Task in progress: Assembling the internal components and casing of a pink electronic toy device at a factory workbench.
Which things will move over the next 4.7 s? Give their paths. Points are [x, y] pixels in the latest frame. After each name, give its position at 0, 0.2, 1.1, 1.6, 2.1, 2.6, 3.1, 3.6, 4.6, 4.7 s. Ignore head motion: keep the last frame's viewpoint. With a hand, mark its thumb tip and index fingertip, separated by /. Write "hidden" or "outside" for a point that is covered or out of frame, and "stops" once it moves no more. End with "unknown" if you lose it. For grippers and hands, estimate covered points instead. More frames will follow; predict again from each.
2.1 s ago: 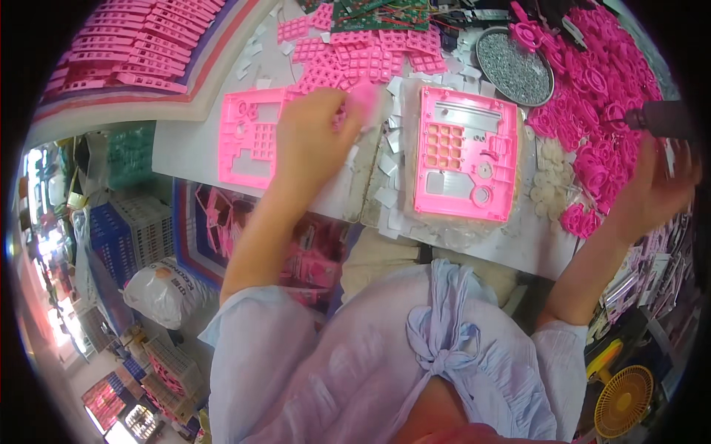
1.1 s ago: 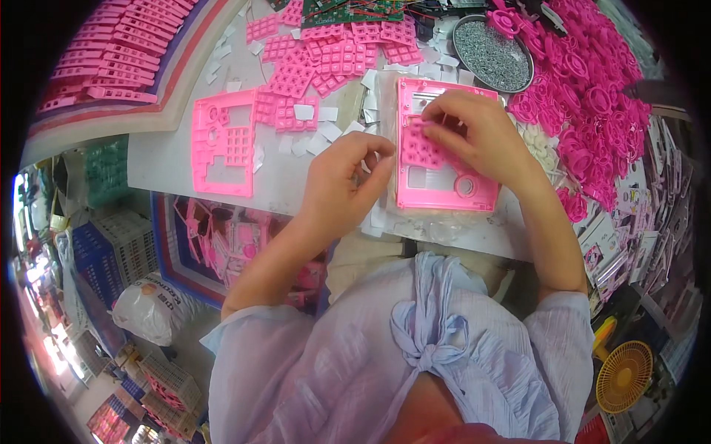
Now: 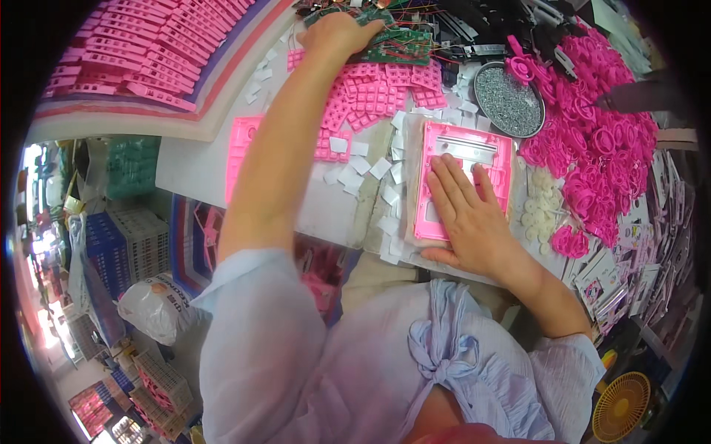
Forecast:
brown and green circuit board with wires: [362, 21] [375, 21] [395, 111] [452, 172] [411, 155] [401, 173] [407, 179] [409, 195] [445, 248] [450, 261]
left hand: [378, 30]/[349, 32] [376, 20]/[354, 17] [365, 104]/[346, 74] [384, 196]/[399, 158] [398, 161]/[422, 148] [375, 168]/[428, 162] [373, 171]/[426, 185] [374, 192]/[401, 198] [433, 255]/[444, 240] [437, 269]/[447, 258]
right hand: [426, 253]/[434, 174] [425, 251]/[427, 176] [447, 77]/[440, 105] [493, 143]/[490, 155] [521, 140]/[513, 155] [462, 215]/[463, 218] [461, 215]/[456, 192] [469, 195]/[465, 183] [560, 277]/[560, 267] [575, 289]/[591, 263]

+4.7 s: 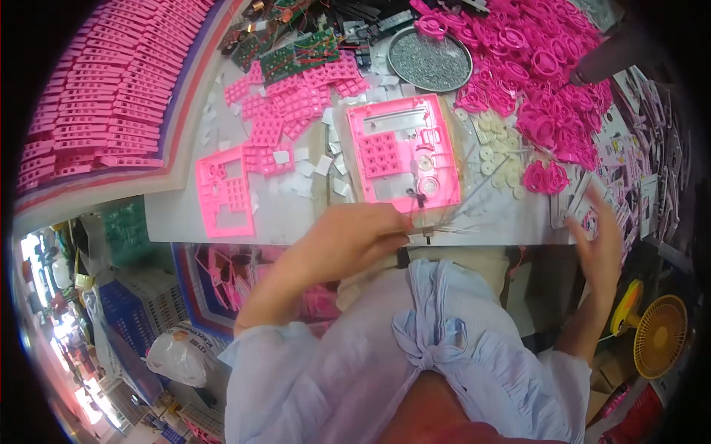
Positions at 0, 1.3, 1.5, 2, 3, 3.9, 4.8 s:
brown and green circuit board with wires: [409, 231] [381, 155] [371, 147] [379, 153] hidden [379, 149] [385, 152]
gray electric screwdriver: [611, 58] [611, 58] [611, 58] [611, 58] [611, 58] [527, 108] [486, 71]
left hand: [398, 242]/[406, 229] [394, 218]/[384, 177] [394, 222]/[384, 177] [413, 56]/[408, 47] [400, 117]/[394, 115] [398, 179]/[397, 170] [391, 186]/[384, 186]
right hand: [564, 225]/[574, 192] [393, 128]/[372, 92] [402, 185]/[382, 150] [391, 201]/[381, 157] [391, 193]/[383, 159] [485, 126]/[439, 65] [398, 102]/[399, 90]

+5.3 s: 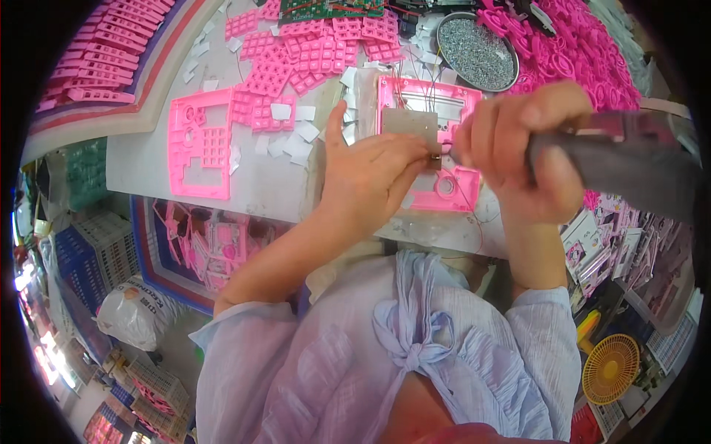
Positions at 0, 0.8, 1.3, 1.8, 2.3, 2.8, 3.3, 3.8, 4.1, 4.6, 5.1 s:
gray electric screwdriver: [605, 163] [580, 167] [546, 178] [582, 171] [537, 79] [525, 41] [629, 83] stops
left hand: [417, 164]/[416, 159] [468, 46]/[465, 45] [447, 51]/[430, 51] [399, 173]/[396, 168] [411, 212]/[400, 193] [401, 184]/[395, 177] [389, 178]/[392, 181] [391, 187]/[396, 187] [394, 181]/[392, 175] [390, 184]/[391, 182] [387, 184]/[389, 182]
right hand: [549, 159]/[523, 108] [500, 161]/[487, 120] [407, 172]/[426, 149] [482, 175]/[471, 122] [421, 87]/[416, 73] [406, 74]/[397, 33] [407, 172]/[405, 165] [412, 176]/[412, 172] stops

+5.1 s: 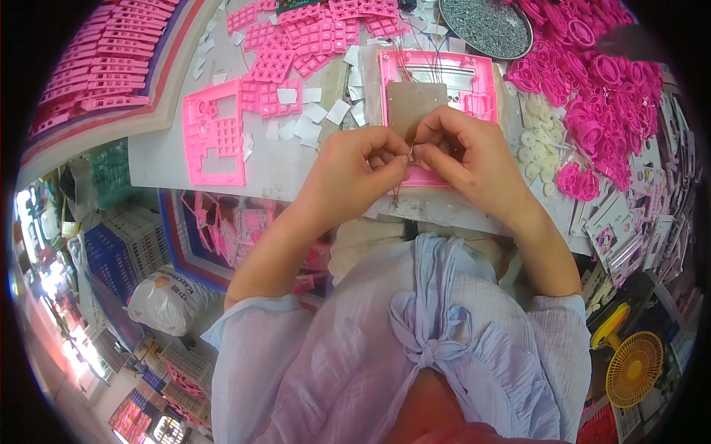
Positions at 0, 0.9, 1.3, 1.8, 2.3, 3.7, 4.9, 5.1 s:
left hand: [400, 162]/[403, 159] [408, 168]/[406, 169] [407, 167]/[403, 170] [408, 170]/[410, 166] [415, 172]/[413, 169] [407, 156]/[408, 149] [363, 139]/[374, 121] [373, 112]/[387, 92]
right hand: [420, 151]/[425, 141] [427, 173]/[429, 162] [425, 174]/[425, 163] [432, 170]/[430, 159] [431, 173]/[429, 161] [428, 182]/[427, 165] [426, 192]/[421, 157] [425, 189]/[419, 155]

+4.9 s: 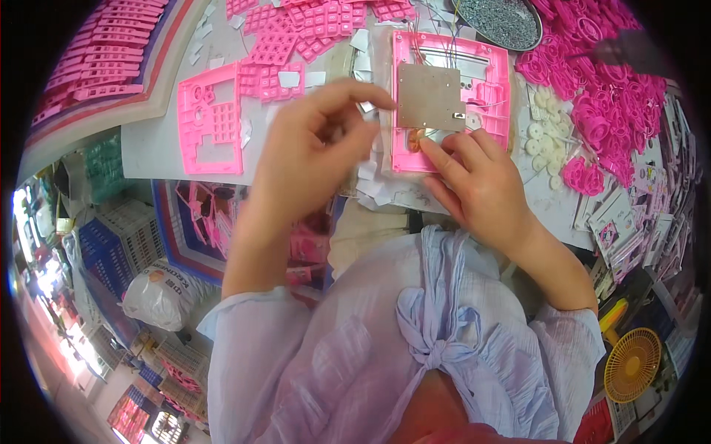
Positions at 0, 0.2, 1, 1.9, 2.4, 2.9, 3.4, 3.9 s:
left hand: [372, 124]/[383, 105] [383, 96]/[397, 76] [386, 110]/[395, 88] [406, 142]/[423, 119] [412, 134]/[418, 114] [471, 189]/[490, 175] [464, 191]/[488, 169] [430, 92]/[425, 73]
right hand: [434, 182]/[430, 145] [433, 179]/[427, 143] [433, 182]/[418, 135] [490, 137]/[482, 118] [492, 184]/[493, 175] [511, 183]/[511, 164] [511, 196]/[507, 176] [440, 48]/[452, 49]

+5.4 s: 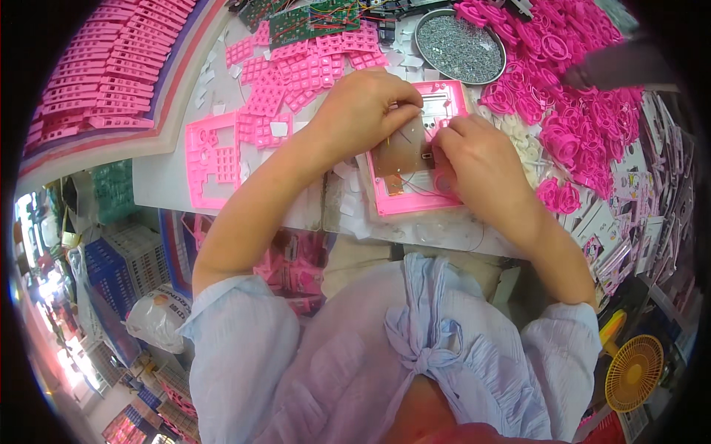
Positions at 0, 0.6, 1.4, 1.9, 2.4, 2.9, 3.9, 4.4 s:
left hand: [409, 109]/[411, 103] [421, 129]/[420, 121] [422, 110]/[413, 100] [423, 108]/[417, 100] [424, 101]/[417, 94] [381, 89]/[371, 81] [391, 88]/[377, 73] [406, 113]/[400, 103]
right hand: [445, 151]/[445, 143] [447, 151]/[450, 144] [441, 123]/[438, 112] [451, 137]/[440, 127] [446, 146]/[436, 127] [418, 84]/[419, 80] [458, 97]/[454, 85] [424, 120]/[424, 111]

